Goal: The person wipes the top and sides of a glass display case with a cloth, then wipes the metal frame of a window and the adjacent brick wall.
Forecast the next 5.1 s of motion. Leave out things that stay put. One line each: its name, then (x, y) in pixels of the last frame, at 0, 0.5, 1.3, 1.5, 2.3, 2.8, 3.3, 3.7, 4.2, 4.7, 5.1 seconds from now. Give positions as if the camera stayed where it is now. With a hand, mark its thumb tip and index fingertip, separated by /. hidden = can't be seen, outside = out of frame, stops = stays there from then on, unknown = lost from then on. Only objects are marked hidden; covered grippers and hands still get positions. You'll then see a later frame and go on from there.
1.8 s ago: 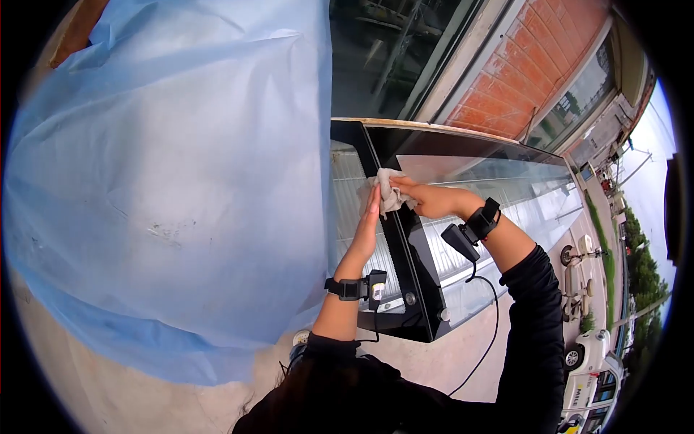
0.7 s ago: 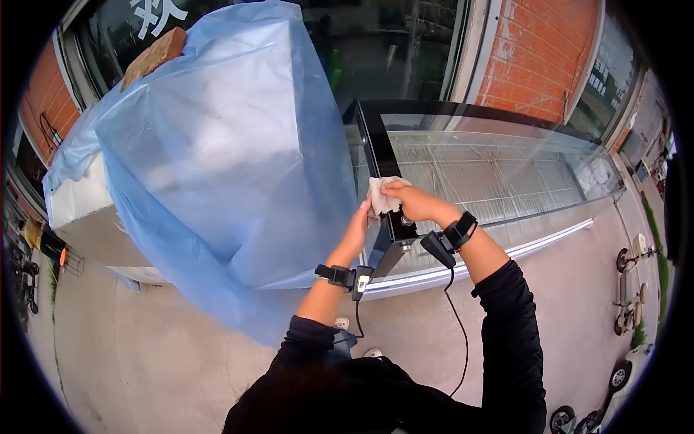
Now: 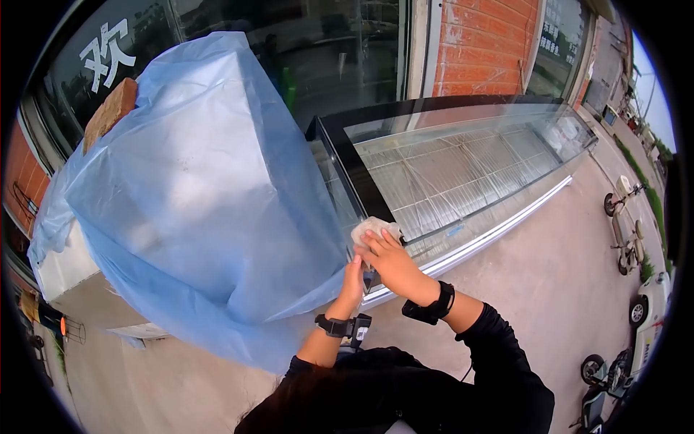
beige cleaning cloth: (374, 231) (396, 243) (383, 271) (378, 267) (379, 265) (380, 266) (378, 273) (378, 271) (379, 270) (376, 270) (371, 273)
left hand: (357, 255)/(369, 244) (396, 284)/(396, 252) (373, 269)/(367, 258) (363, 261)/(357, 250) (373, 263)/(367, 248) (376, 268)/(369, 254) (376, 277)/(369, 266) (376, 271)/(367, 258) (379, 268)/(370, 258) (379, 272)/(370, 259) (377, 277)/(368, 259)
right hand: (381, 263)/(359, 246) (416, 263)/(404, 251) (394, 293)/(392, 280) (388, 289)/(389, 278) (396, 279)/(392, 271) (393, 282)/(394, 270) (390, 285)/(388, 276) (387, 284)/(388, 273) (387, 281)/(390, 273) (390, 283)/(390, 275) (386, 288)/(385, 282)

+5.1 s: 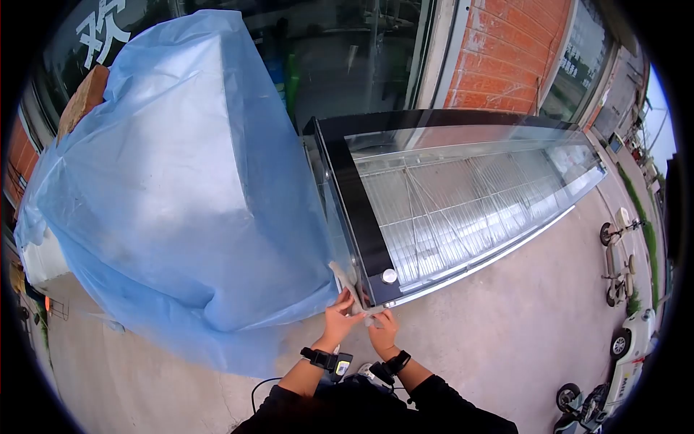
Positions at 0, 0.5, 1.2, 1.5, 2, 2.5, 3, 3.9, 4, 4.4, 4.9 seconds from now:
beige cleaning cloth: (359, 306) (355, 309) (353, 305) (368, 309) (356, 309) (351, 306) (357, 308) (358, 301) (364, 304) (362, 296) (365, 289)
left hand: (364, 312)/(356, 291) (360, 315)/(349, 295) (354, 308)/(349, 281) (367, 318)/(354, 289) (355, 313)/(352, 292) (360, 316)/(358, 292) (358, 305)/(367, 285) (359, 324)/(358, 279) (367, 331)/(360, 284) (368, 323)/(361, 279) (360, 295)/(357, 257)
right hand: (373, 323)/(373, 317) (365, 326)/(367, 319) (364, 323)/(363, 317) (382, 319)/(385, 311) (362, 323)/(363, 313) (363, 321)/(361, 314) (371, 319)/(378, 301) (369, 319)/(377, 306) (372, 324)/(380, 313) (366, 324)/(380, 318) (358, 306)/(363, 309)

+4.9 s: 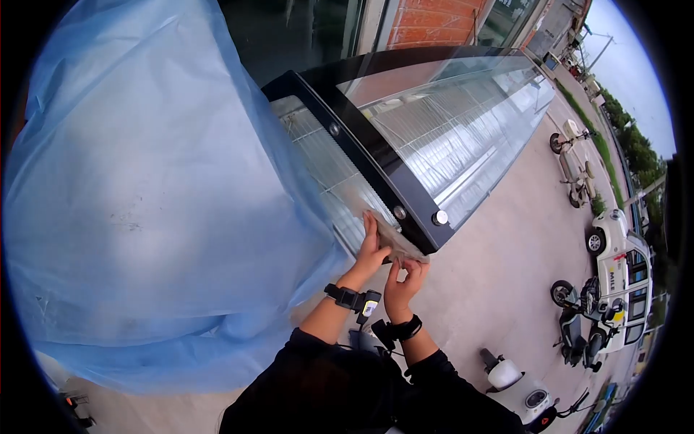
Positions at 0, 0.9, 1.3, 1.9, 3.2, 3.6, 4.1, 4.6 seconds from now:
beige cleaning cloth: (395, 241) (382, 222) (384, 219) (376, 234) (392, 240) (405, 236) (380, 244) (369, 253)
left hand: (389, 249)/(370, 212) (383, 240)/(370, 196) (387, 238)/(371, 195) (378, 252)/(366, 211) (387, 258)/(381, 219) (390, 258)/(388, 216) (374, 257)/(367, 219) (371, 275)/(377, 252)
right hand: (397, 260)/(405, 262) (387, 263)/(385, 240) (391, 262)/(390, 239) (386, 266)/(386, 248) (398, 263)/(398, 249) (412, 258)/(415, 245) (392, 272)/(393, 256) (380, 279)/(381, 262)

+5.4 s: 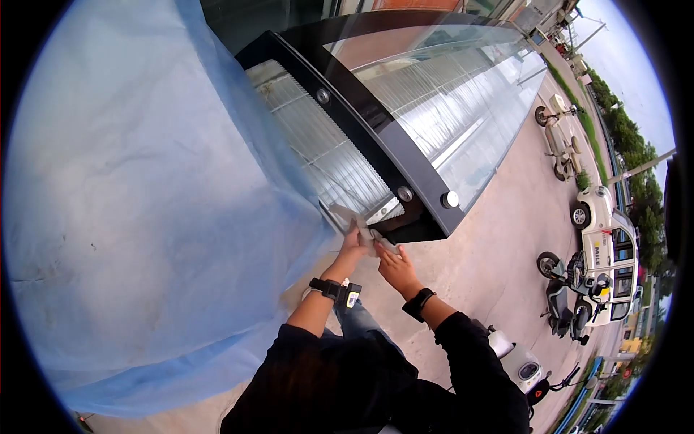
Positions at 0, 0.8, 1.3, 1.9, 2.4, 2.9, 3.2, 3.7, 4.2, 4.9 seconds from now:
beige cleaning cloth: (363, 231) (373, 238) (365, 235) (394, 232) (403, 237) (388, 239) (408, 239) (386, 238) (392, 235) (368, 239)
left hand: (364, 250)/(368, 228) (375, 261)/(378, 241) (371, 249)/(371, 239) (400, 248)/(376, 219) (408, 263)/(396, 221) (371, 251)/(373, 245) (389, 264)/(401, 235) (355, 250)/(367, 233) (354, 250)/(367, 233) (341, 245)/(348, 234)
right hand: (381, 262)/(377, 250) (386, 263)/(383, 246) (383, 263)/(375, 248) (400, 266)/(400, 252) (404, 262)/(415, 234) (372, 247)/(373, 229) (391, 246)/(395, 228) (376, 248)/(377, 229) (378, 239)/(385, 224) (355, 243)/(357, 233)

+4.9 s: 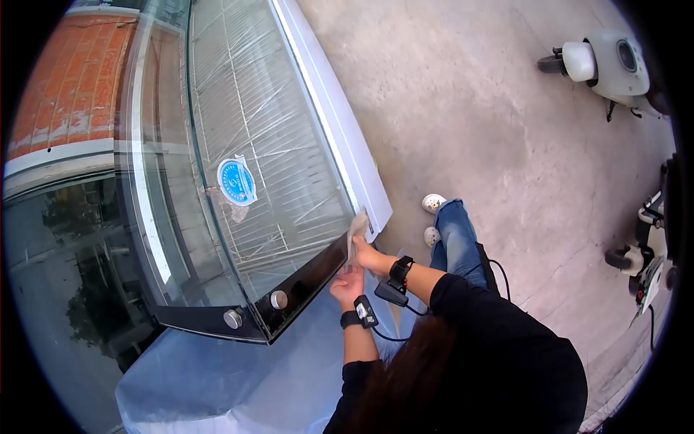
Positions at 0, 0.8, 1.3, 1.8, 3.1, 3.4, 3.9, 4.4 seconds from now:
beige cleaning cloth: (355, 233) (341, 238) (291, 275) (314, 271) (346, 231) (360, 228) (312, 283) (309, 267)
left hand: (340, 281)/(340, 255) (329, 294)/(333, 271) (310, 361)/(274, 315) (316, 331)/(301, 294) (339, 286)/(338, 276) (345, 265)/(346, 246) (304, 354)/(287, 308) (317, 336)/(296, 301)
right hand: (350, 256)/(345, 240) (335, 272)/(334, 245) (318, 322)/(292, 282) (321, 311)/(307, 269) (337, 261)/(339, 232) (348, 255)/(348, 239) (318, 315)/(310, 275) (318, 298)/(308, 254)

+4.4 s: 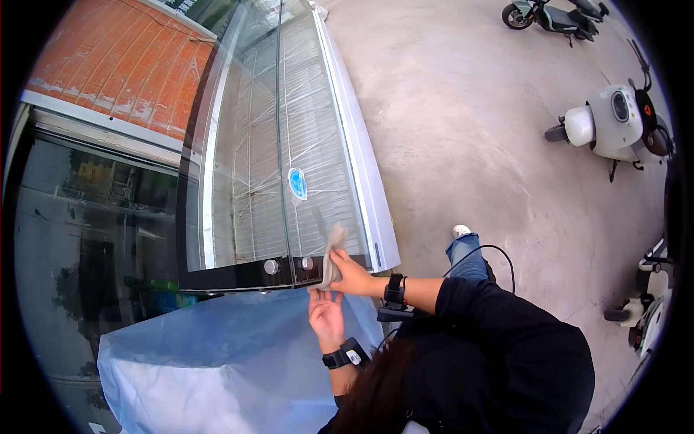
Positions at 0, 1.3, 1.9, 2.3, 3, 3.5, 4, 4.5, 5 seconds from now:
beige cleaning cloth: (331, 255) (319, 157) (321, 111) (314, 88) (307, 44) (302, 26) (292, 5) outside outside
left hand: (325, 306)/(315, 279) (326, 195)/(322, 181) (317, 169)/(322, 162) (318, 136)/(317, 137) (303, 64)/(305, 68) (306, 47)/(304, 50) (296, 9)/(291, 18) outside/(292, 7) outside/(296, 1)
right hand: (331, 283)/(331, 249) (315, 184)/(313, 159) (307, 101)/(312, 104) (307, 77)/(304, 79) (302, 39)/(297, 44) (296, 14)/(296, 22) outside/(287, 6) outside/(289, 1) outside

